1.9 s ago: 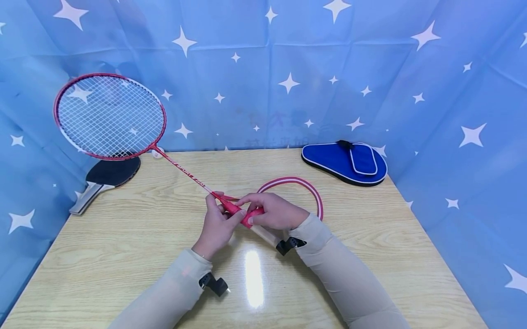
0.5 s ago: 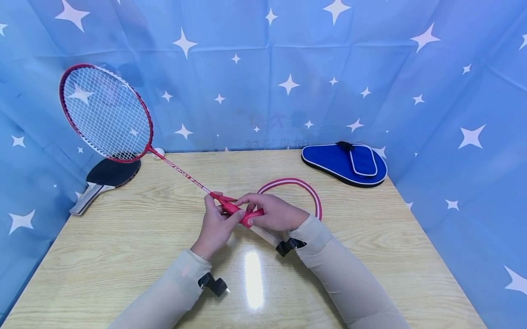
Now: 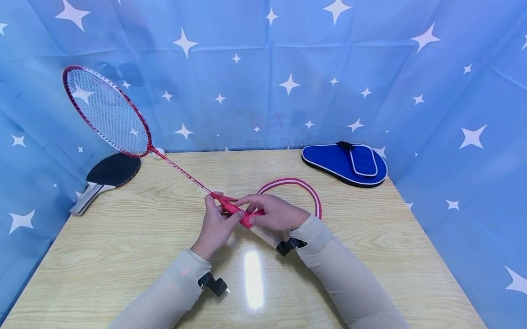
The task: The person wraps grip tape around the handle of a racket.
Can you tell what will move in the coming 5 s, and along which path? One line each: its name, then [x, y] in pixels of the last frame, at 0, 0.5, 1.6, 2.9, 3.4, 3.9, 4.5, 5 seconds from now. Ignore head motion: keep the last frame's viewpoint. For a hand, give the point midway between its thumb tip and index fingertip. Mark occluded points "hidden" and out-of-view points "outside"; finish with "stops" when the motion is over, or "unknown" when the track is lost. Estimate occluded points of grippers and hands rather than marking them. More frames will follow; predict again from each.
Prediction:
red badminton racket: [161, 156] [161, 157] [163, 156] [166, 154] stops

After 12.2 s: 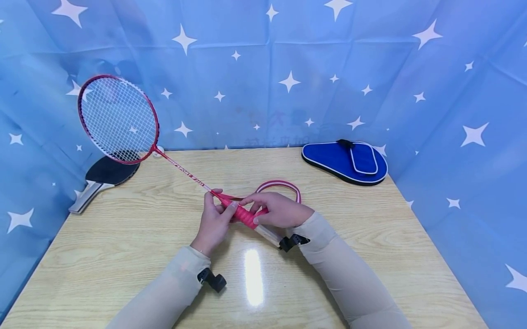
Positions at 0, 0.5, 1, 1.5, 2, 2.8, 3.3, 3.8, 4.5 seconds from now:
pink grip tape: [279, 182] [277, 182] [275, 182] [272, 181] [271, 181] [267, 182] [266, 182] [264, 183] [262, 183]

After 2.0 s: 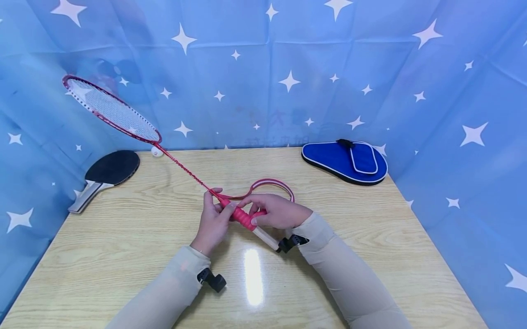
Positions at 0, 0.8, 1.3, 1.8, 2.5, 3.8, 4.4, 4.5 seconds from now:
red badminton racket: [166, 153] [164, 152] [166, 153] [163, 154] [158, 156] [158, 158] [154, 160] [154, 161]
pink grip tape: [271, 181] [267, 182] [266, 182] [264, 183] [261, 183] stops

